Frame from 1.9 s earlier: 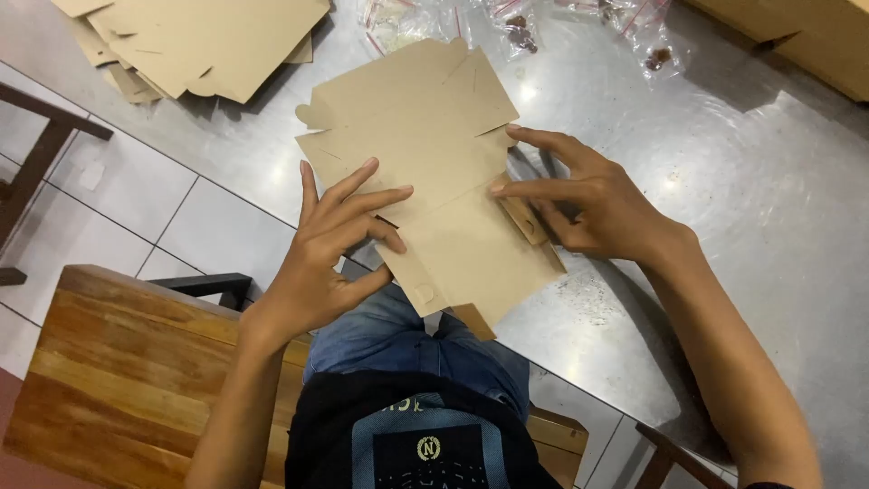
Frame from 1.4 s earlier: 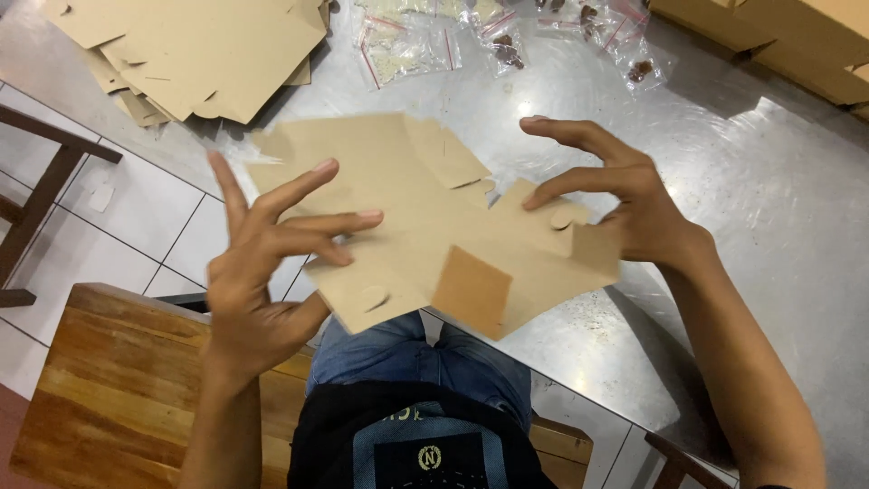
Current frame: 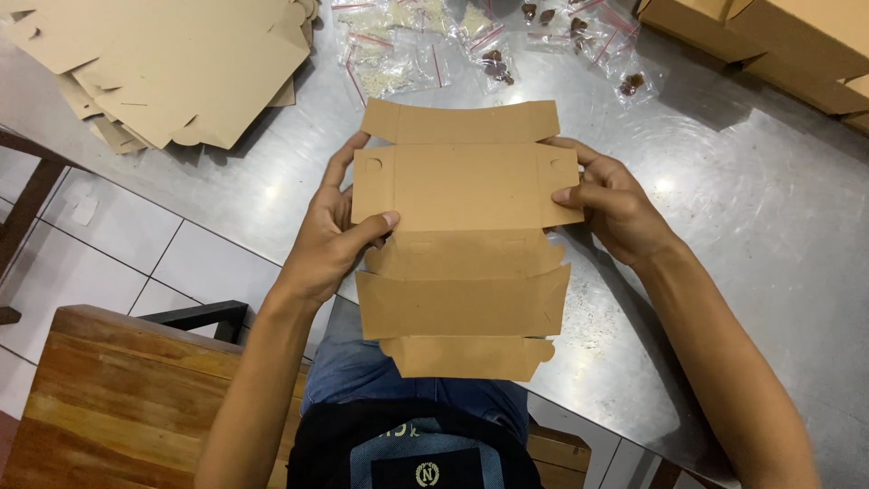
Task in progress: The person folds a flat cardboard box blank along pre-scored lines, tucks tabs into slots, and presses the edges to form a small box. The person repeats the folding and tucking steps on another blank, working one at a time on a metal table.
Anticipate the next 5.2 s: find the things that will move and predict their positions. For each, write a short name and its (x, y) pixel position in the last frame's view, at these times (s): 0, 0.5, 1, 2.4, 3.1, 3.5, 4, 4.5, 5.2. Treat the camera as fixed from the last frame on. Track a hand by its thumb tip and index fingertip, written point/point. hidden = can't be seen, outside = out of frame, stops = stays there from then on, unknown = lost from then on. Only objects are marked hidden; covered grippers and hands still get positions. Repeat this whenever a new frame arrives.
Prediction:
left hand: (391, 217)/(365, 142) (420, 236)/(417, 166) (476, 244)/(517, 190) (516, 249)/(499, 209) (512, 244)/(502, 203) (465, 222)/(492, 213) (467, 216)/(493, 213) (471, 219)/(508, 202) (462, 221)/(492, 210)
right hand: (557, 195)/(532, 143) (545, 217)/(553, 145) (573, 172)/(563, 124) (517, 188)/(548, 104) (526, 148)/(553, 94) (523, 186)/(556, 95) (519, 228)/(551, 102) (521, 209)/(549, 105) (527, 160)/(553, 98)

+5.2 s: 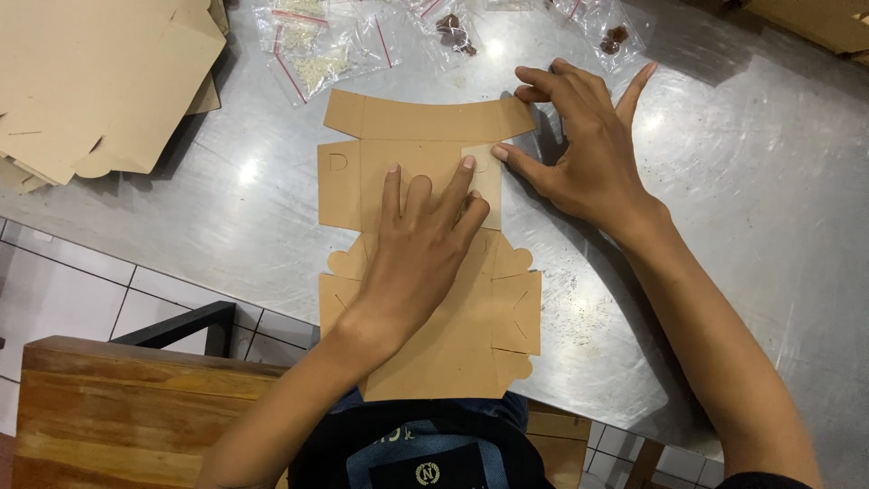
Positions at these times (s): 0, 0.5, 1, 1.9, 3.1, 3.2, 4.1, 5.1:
brown die-cut cardboard box blank: (429, 247) (429, 247) (430, 249) (427, 256) (405, 255) (407, 252) (412, 250) (414, 251)
left hand: (432, 223)/(463, 210) (435, 221)/(464, 208) (434, 222)/(464, 207) (365, 224)/(364, 168) (339, 187)/(349, 144) (337, 172)/(353, 139) (354, 192)/(354, 101) (360, 230)/(355, 96)
right hand: (497, 148)/(521, 73) (499, 135)/(519, 75) (495, 175)/(518, 71) (491, 234)/(505, 88) (465, 235)/(390, 189) (467, 234)/(391, 190) (461, 234)/(378, 191) (450, 239)/(369, 199)

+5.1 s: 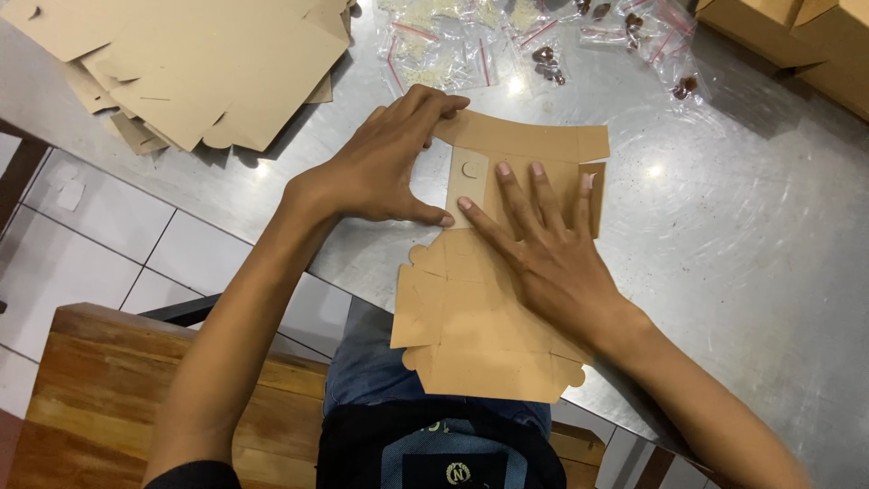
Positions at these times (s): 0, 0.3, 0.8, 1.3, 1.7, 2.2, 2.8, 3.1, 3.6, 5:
brown die-cut cardboard box blank: (497, 255) (498, 255) (499, 253) (500, 253) (499, 255) (501, 256) (500, 254) (499, 252) (500, 256) (516, 246)
left hand: (451, 229)/(468, 109) (445, 201)/(464, 100) (451, 148)/(464, 87) (452, 202)/(470, 100) (452, 222)/(469, 110) (450, 221)/(472, 105) (453, 159)/(468, 83) (450, 150)/(467, 83) (451, 188)/(471, 101) (483, 184)/(479, 138)
right hand: (524, 249)/(462, 202) (527, 248)/(463, 203) (524, 249)/(463, 201) (528, 248)/(464, 201) (531, 250)/(465, 202) (530, 247)/(464, 202) (536, 249)/(466, 201) (528, 250)/(463, 201) (529, 252)/(465, 203) (621, 217)/(622, 206)

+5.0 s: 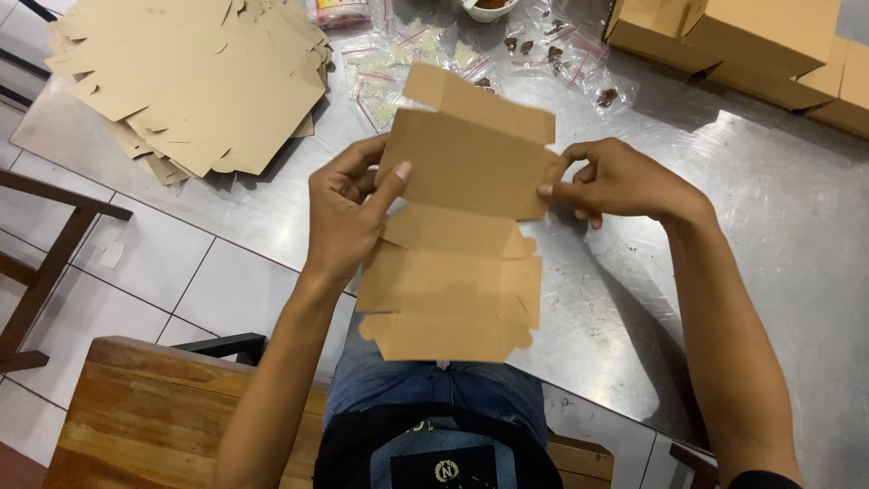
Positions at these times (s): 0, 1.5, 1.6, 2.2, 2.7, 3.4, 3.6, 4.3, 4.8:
brown die-cut cardboard box blank: (458, 224) (449, 200) (448, 200) (451, 198) (450, 193) (448, 192) (451, 193) (447, 203) (429, 204)
left hand: (413, 166)/(407, 133) (441, 315)/(468, 255) (471, 351)/(479, 247) (538, 291)/(506, 221) (536, 290)/(507, 221) (532, 286)/(507, 220) (528, 283)/(504, 222) (422, 316)/(393, 249) (416, 308)/(389, 253)
right hand: (547, 196)/(554, 191) (559, 207)/(532, 182) (557, 212)/(533, 172) (550, 240)/(545, 214) (528, 218)/(542, 201) (515, 197)/(545, 195) (532, 213)/(544, 202) (529, 231)/(500, 218) (469, 247)/(489, 225)

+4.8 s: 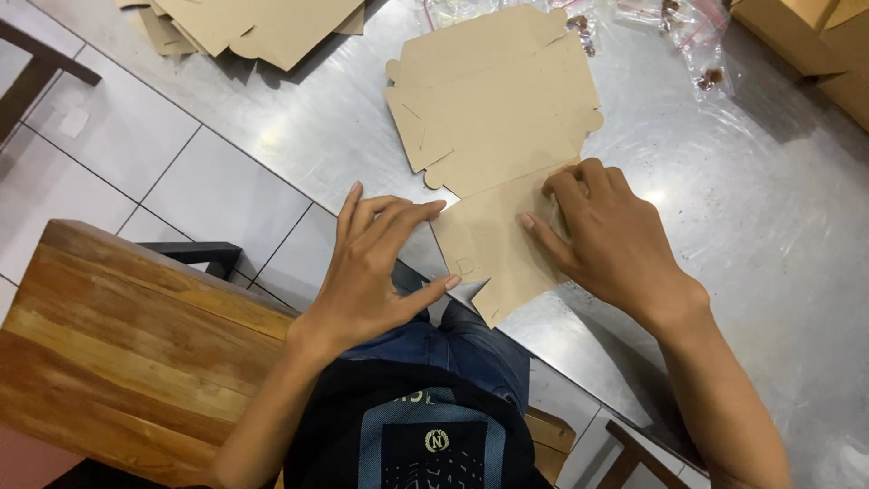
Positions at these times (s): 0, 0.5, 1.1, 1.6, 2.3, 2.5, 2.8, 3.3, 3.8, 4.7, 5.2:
brown die-cut cardboard box blank: (497, 160) (495, 156) (499, 158) (498, 154) (503, 155) (502, 155) (501, 155) (501, 156) (504, 154) (541, 177) (573, 190)
left hand: (458, 278)/(440, 209) (479, 260)/(475, 190) (468, 263)/(455, 195) (475, 241)/(504, 178) (481, 209)/(491, 140) (491, 228)/(499, 147) (503, 256)/(509, 158) (511, 273)/(515, 170) (485, 222)/(490, 142) (529, 244)/(537, 172) (548, 252)/(549, 191)
right hand: (527, 220)/(553, 200) (520, 215)/(552, 195) (515, 220)/(555, 198) (509, 222)/(556, 197) (507, 225)/(557, 194) (508, 225)/(557, 194) (505, 226)/(555, 194) (509, 226)/(558, 196) (507, 223)/(560, 194) (638, 153)/(640, 162) (647, 195)/(636, 165)

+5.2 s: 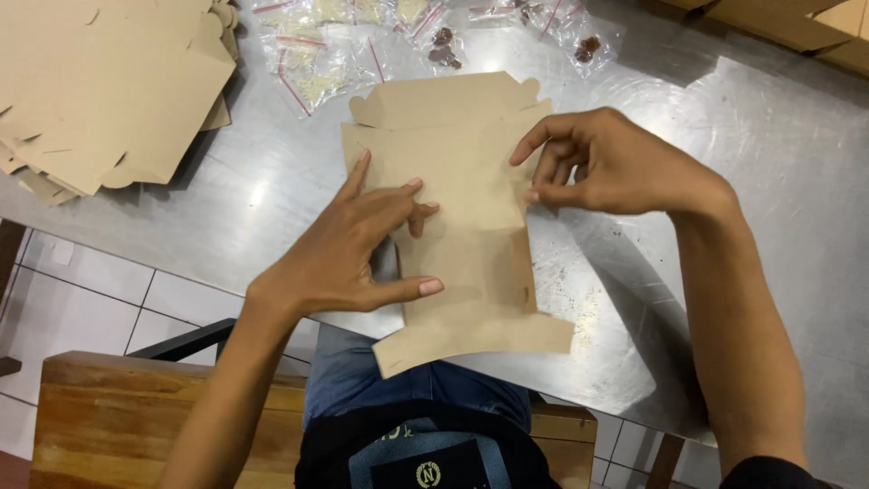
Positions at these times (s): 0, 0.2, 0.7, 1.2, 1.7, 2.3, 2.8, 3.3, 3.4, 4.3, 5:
left hand: (437, 291)/(430, 226) (466, 240)/(439, 200) (487, 210)/(459, 156) (491, 202)/(464, 153) (489, 211)/(463, 157) stops
right hand: (532, 198)/(515, 171) (505, 219)/(483, 168) (523, 207)/(503, 145) (513, 225)/(487, 123) (509, 204)/(488, 108) (510, 206)/(488, 114) (513, 225)/(485, 114) (516, 219)/(488, 110) (513, 220)/(487, 109) (506, 195)/(491, 106) (523, 234)/(490, 116)

